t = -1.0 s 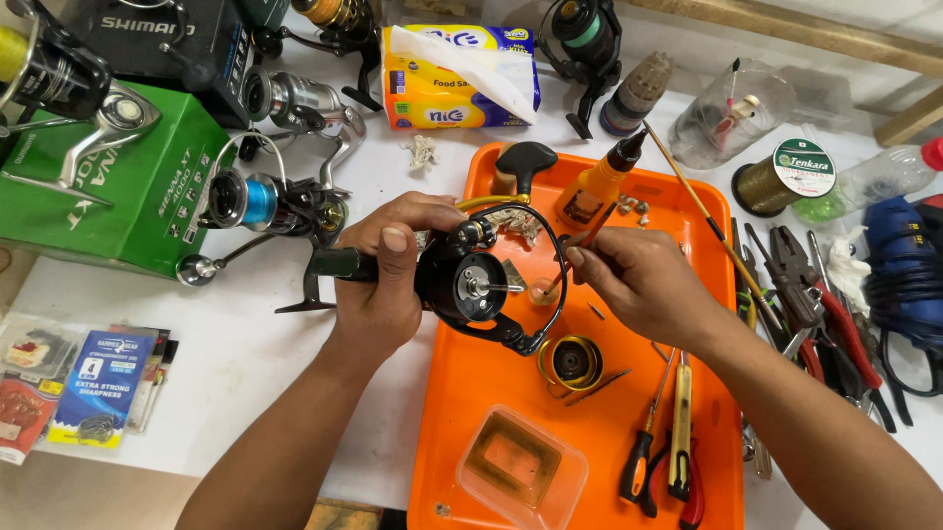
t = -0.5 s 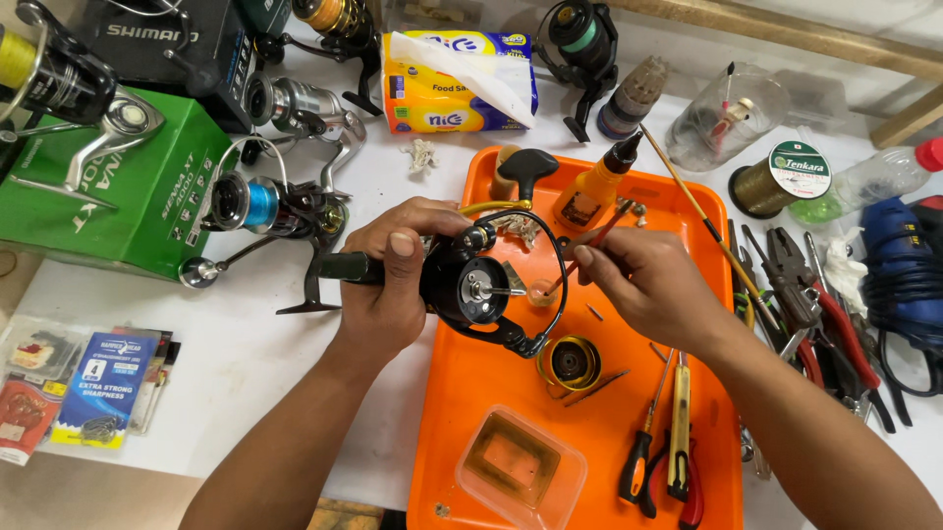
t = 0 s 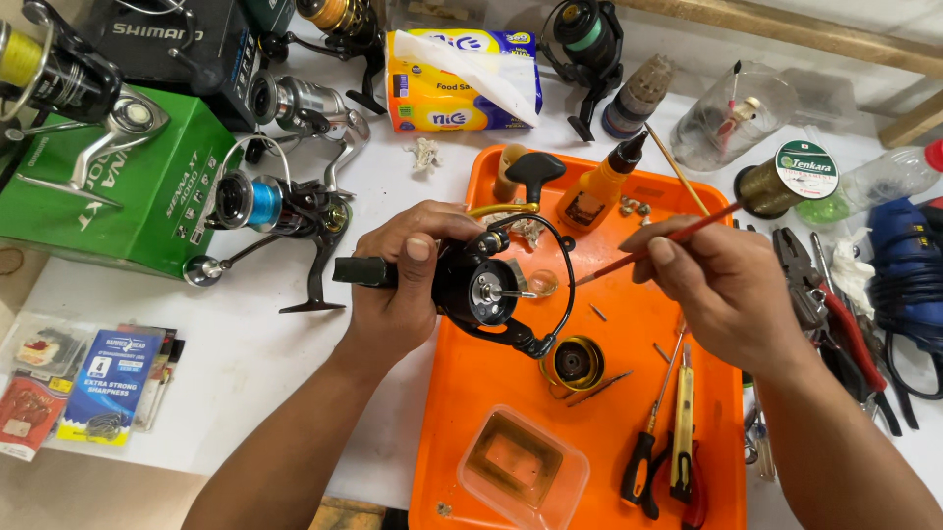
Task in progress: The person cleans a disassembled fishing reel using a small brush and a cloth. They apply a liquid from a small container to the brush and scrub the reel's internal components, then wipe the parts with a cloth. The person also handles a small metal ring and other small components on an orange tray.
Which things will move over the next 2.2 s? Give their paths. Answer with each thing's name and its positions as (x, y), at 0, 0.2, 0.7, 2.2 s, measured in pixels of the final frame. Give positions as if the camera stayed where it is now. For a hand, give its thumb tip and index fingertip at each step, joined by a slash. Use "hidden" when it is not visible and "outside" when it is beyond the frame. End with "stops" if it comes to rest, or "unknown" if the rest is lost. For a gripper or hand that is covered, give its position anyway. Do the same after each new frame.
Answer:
black spinning fishing reel: (473, 283) (486, 289) (500, 307) (506, 301)
small red-handled brush: (662, 241) (751, 264) (731, 330) (717, 383)
left hand: (421, 239)/(478, 236) (436, 244)/(491, 244) (448, 250)/(507, 261) (455, 242)/(512, 255)
right hand: (658, 240)/(632, 250) (759, 260)/(719, 252) (735, 337)/(699, 312) (699, 384)/(675, 350)

